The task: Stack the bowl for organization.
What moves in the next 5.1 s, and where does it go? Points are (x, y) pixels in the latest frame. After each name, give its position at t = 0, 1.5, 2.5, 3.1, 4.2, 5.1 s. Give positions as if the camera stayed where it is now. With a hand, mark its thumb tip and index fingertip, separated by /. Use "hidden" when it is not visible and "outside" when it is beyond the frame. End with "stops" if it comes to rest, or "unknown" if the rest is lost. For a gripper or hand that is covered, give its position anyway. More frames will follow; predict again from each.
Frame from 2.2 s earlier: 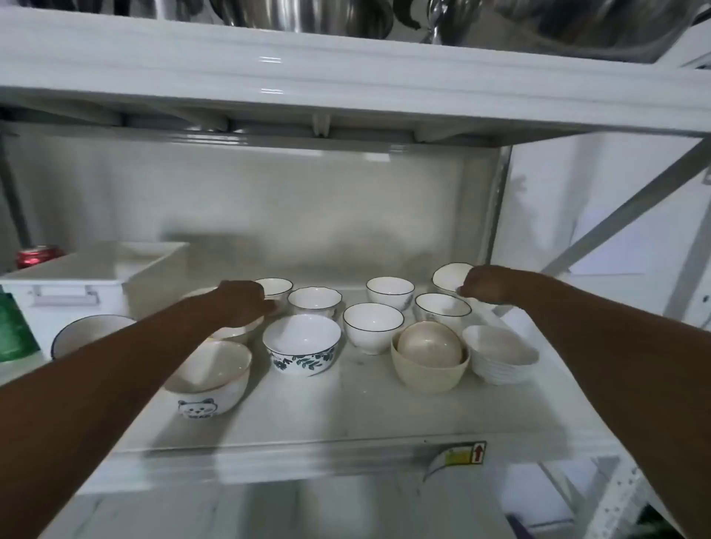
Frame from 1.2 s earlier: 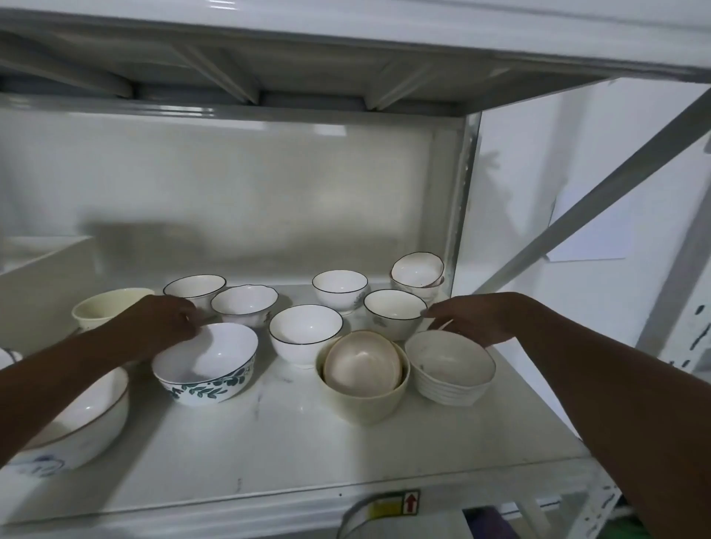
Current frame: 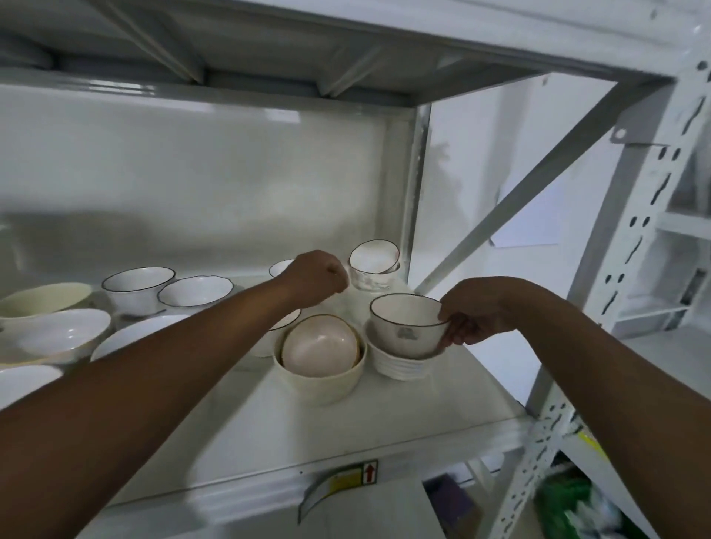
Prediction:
white bowl with dark rim and small motif: (408, 323) (399, 339) (399, 339) (399, 339) (399, 339) hidden
white bowl with thin dark rim: (280, 268) (294, 268) (286, 265) (288, 265) (267, 271) (201, 260)
white bowl with thin dark rim: (278, 330) (261, 330) (285, 312) stops
left hand: (341, 281)/(346, 287) (227, 304)/(235, 301) (253, 271)/(253, 268) (254, 271)/(251, 282) (150, 293)/(154, 295) (141, 328)/(137, 321)
right hand: (442, 320)/(441, 330) (321, 278)/(321, 288) (308, 283)/(312, 283) (309, 279)/(311, 287) (296, 259)/(315, 270) (235, 284)/(227, 285)

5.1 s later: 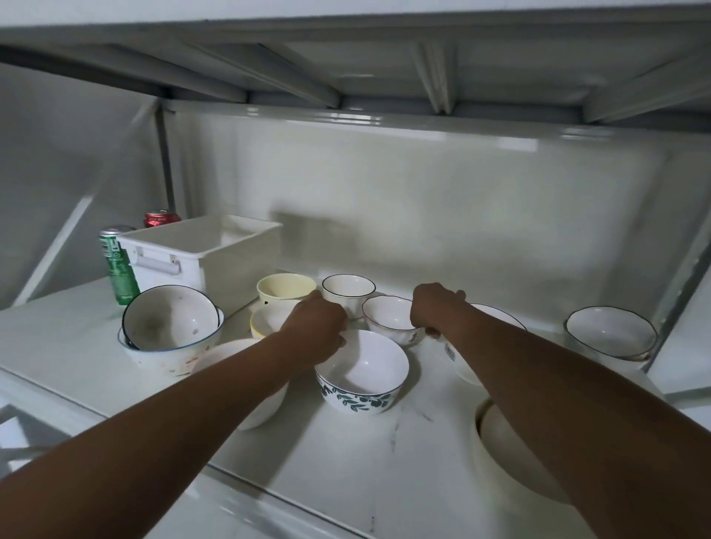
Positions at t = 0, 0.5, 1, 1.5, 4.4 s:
scalloped bowl with brown rim: (391, 318) (406, 278) (384, 329) (376, 342) (375, 344)
left hand: (344, 336)/(342, 327) (345, 325)/(342, 317) (355, 288)/(338, 315) (339, 329)/(338, 325) (275, 316)/(272, 301)
right hand: (428, 317)/(421, 316) (444, 281)/(442, 278) (414, 316)/(408, 310) (408, 330)/(401, 327) (445, 284)/(439, 291)

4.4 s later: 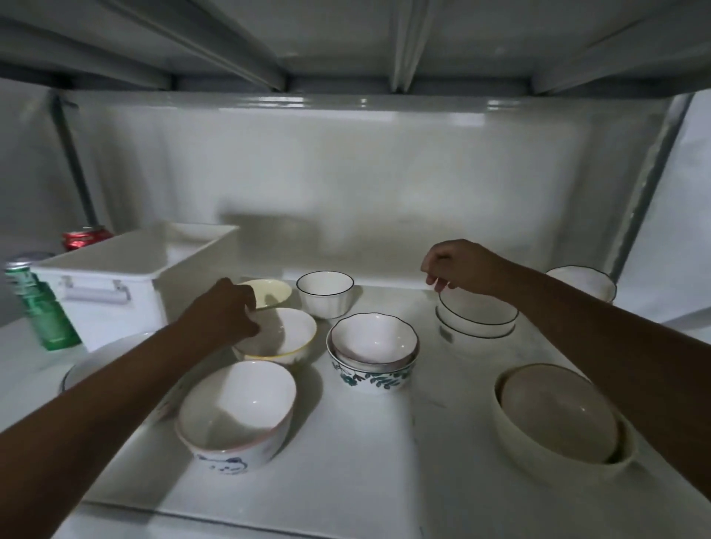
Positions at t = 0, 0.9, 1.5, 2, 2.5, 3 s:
white bowl with yellow rim: (278, 336) (269, 330) (320, 253) (327, 273) (322, 280) (318, 283)
pale yellow bowl with black markings: (268, 293) (268, 293) (268, 293) (268, 293) (268, 293) (252, 302)
left hand: (255, 330)/(248, 313) (247, 326)/(250, 324) (297, 260)/(298, 256) (304, 272)/(300, 275) (270, 269)/(268, 277) (254, 305)/(236, 313)
right hand: (431, 267)/(426, 275) (346, 292)/(344, 310) (359, 240)/(356, 266) (364, 283)/(362, 284) (359, 280)/(361, 291) (347, 260)/(356, 270)

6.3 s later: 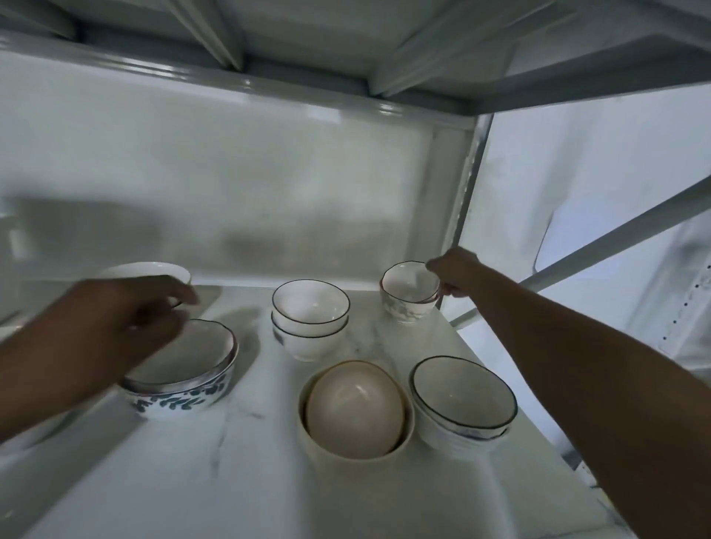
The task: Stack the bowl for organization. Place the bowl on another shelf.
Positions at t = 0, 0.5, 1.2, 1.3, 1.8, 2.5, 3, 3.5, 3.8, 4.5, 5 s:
white bowl with dark rim and small motif: (463, 398) (463, 398) (463, 398) (463, 398) (463, 398) (463, 398) (463, 398) (463, 398) (456, 391) (452, 371) (473, 362)
white horizontally ribbed bowl: (453, 440) (453, 440) (453, 440) (453, 440) (453, 440) (453, 440) (453, 440) (453, 440) (449, 434) (444, 413) (463, 408)
large cream bowl: (355, 438) (361, 441) (362, 445) (361, 447) (356, 448) (351, 447) (350, 450) (352, 449) (357, 450) (353, 443) (342, 420)
small beige bowl with ochre rim: (355, 410) (355, 412) (356, 411) (355, 410) (356, 410) (354, 412) (352, 419) (352, 423) (355, 422) (351, 415) (345, 396)
left hand: (185, 322)/(194, 310) (320, 386)/(322, 396) (321, 395)/(334, 392) (319, 399)/(334, 397) (309, 396)/(335, 390) (310, 411)/(333, 399) (332, 397)/(327, 400) (352, 508)/(323, 365) (361, 503)/(328, 360) (355, 487)/(333, 368) (341, 473)/(321, 346)
right hand: (437, 270)/(440, 280) (444, 288)/(437, 290) (431, 299)/(436, 303) (432, 296)/(439, 303) (378, 329)/(383, 338) (370, 397)/(367, 362) (403, 337)/(425, 329) (496, 466)/(509, 359) (462, 472)/(467, 368) (440, 430)/(436, 360) (454, 432)/(463, 348)

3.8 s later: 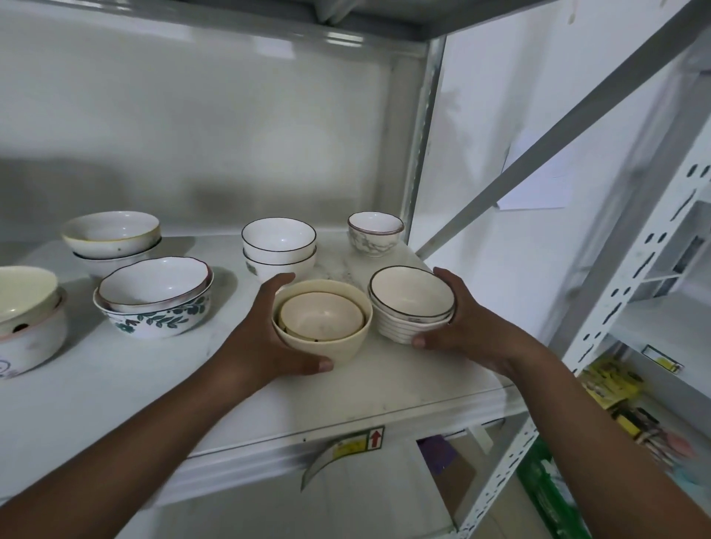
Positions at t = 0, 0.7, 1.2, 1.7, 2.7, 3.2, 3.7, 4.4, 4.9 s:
white bowl with dark rim and small motif: (411, 293) (406, 276) (419, 261) (511, 350) hidden hidden outside outside outside
white horizontally ribbed bowl: (405, 327) (400, 309) (411, 298) (490, 399) outside outside outside outside outside
large cream bowl: (322, 333) (317, 325) (299, 302) (283, 363) outside outside outside outside outside
small beige bowl with ochre rim: (321, 316) (315, 307) (305, 287) (326, 321) outside outside outside outside outside
left hand: (331, 376)/(297, 276) (325, 365)/(300, 278) (310, 350)/(286, 258) (326, 396)/(331, 273) outside outside outside outside outside
right hand: (415, 351)/(422, 276) (396, 322)/(393, 270) (403, 315)/(414, 254) (479, 433)/(539, 332) outside outside outside outside outside

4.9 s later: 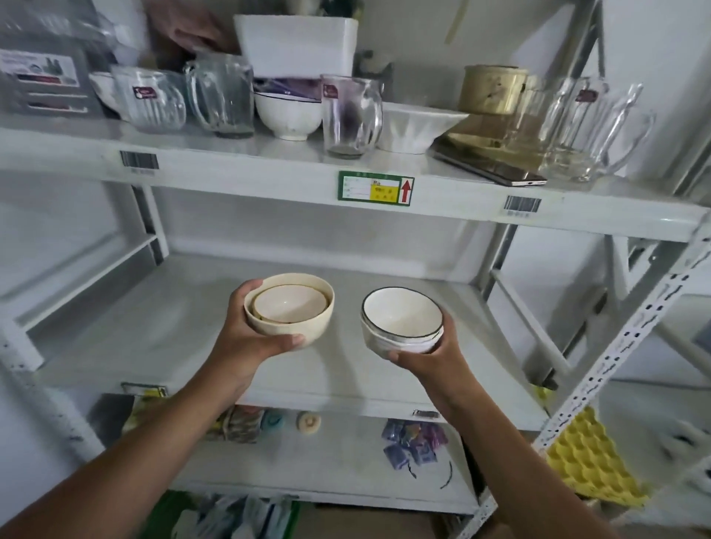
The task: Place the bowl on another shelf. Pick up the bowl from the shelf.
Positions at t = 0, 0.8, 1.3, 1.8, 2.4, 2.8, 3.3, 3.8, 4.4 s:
white bowl with dark rim and small motif: (402, 315) (313, 276) (303, 283) (305, 284) (312, 288) (314, 284) (314, 284) (314, 284) hidden
white horizontally ribbed bowl: (398, 343) (327, 311) (316, 315) (316, 317) (321, 318) (316, 317) (316, 317) hidden hidden
large cream bowl: (290, 315) (256, 272) (264, 283) (269, 289) (271, 290) (274, 285) (274, 285) (274, 285) hidden
small beige bowl with ochre rim: (289, 303) (269, 289) (274, 298) (278, 302) (280, 301) (280, 298) (280, 298) (280, 298) hidden
left hand: (301, 348)/(268, 284) (282, 317)/(262, 286) (288, 326)/(267, 297) (290, 330)/(267, 297) (291, 328)/(266, 297) (286, 323)/(267, 301) (206, 302)/(192, 294) (65, 371)/(31, 372) unknown
right hand: (382, 355)/(409, 302) (322, 329)/(349, 299) (313, 331)/(333, 303) (314, 333)/(341, 305) (315, 335)/(348, 308) (322, 315)/(358, 301) (297, 273)/(308, 267) (196, 288)/(197, 282) outside

